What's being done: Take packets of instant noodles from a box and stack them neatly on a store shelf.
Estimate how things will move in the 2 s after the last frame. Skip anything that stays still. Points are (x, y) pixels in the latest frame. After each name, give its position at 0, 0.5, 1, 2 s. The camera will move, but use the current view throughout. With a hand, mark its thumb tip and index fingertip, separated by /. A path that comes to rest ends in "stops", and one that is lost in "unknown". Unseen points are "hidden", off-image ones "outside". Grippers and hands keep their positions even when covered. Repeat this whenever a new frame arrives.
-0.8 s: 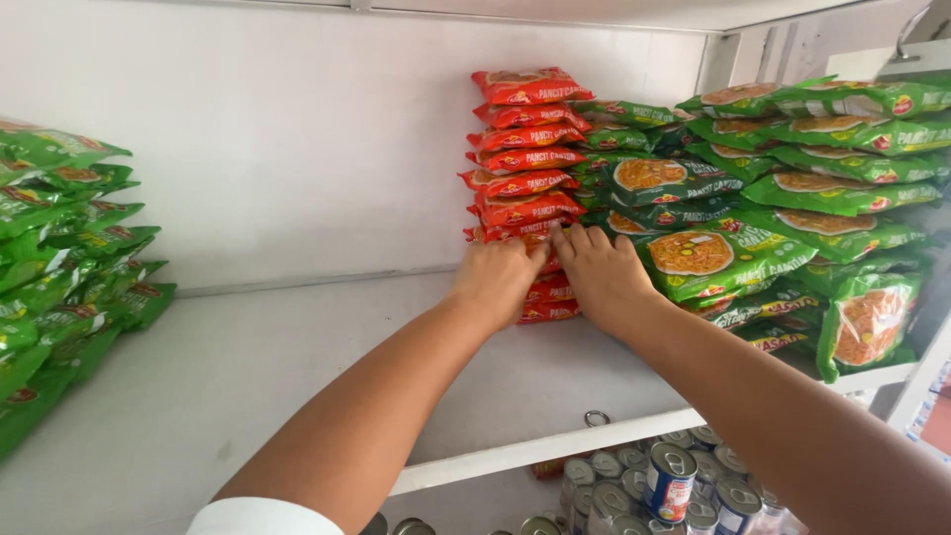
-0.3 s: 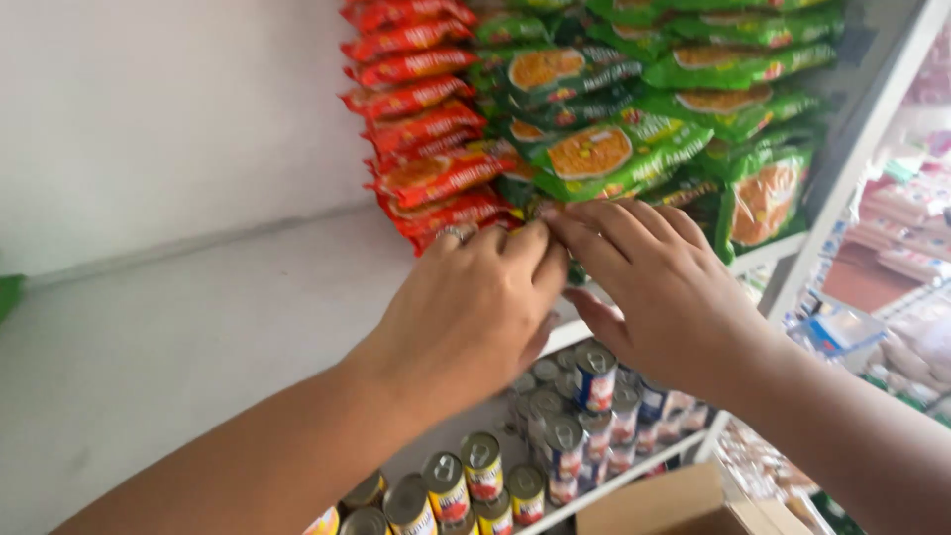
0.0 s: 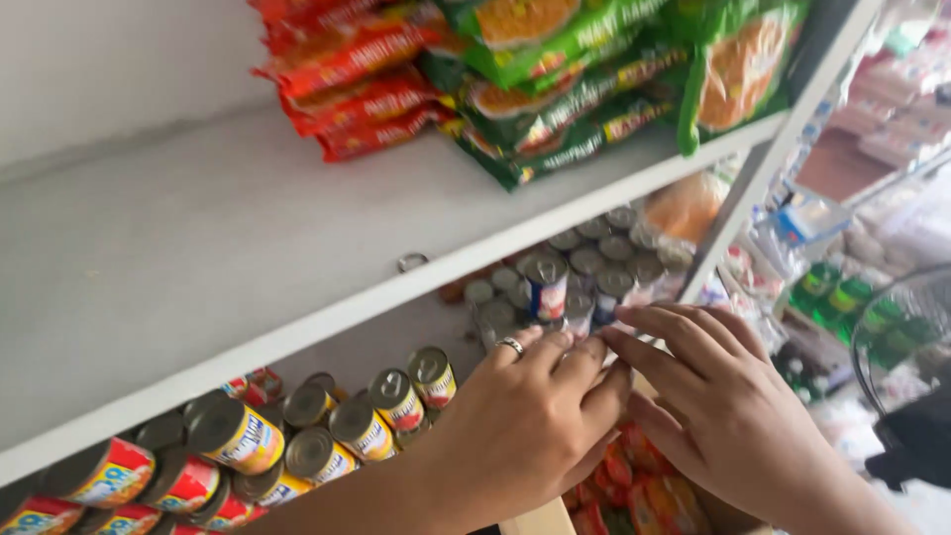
left hand: (598, 425)/(615, 357) (668, 502)/(684, 479) (635, 529)/(640, 514) (602, 484)/(590, 471)
right hand: (631, 402)/(612, 335) (695, 493)/(685, 468) outside/(631, 520) (617, 515)/(619, 510)

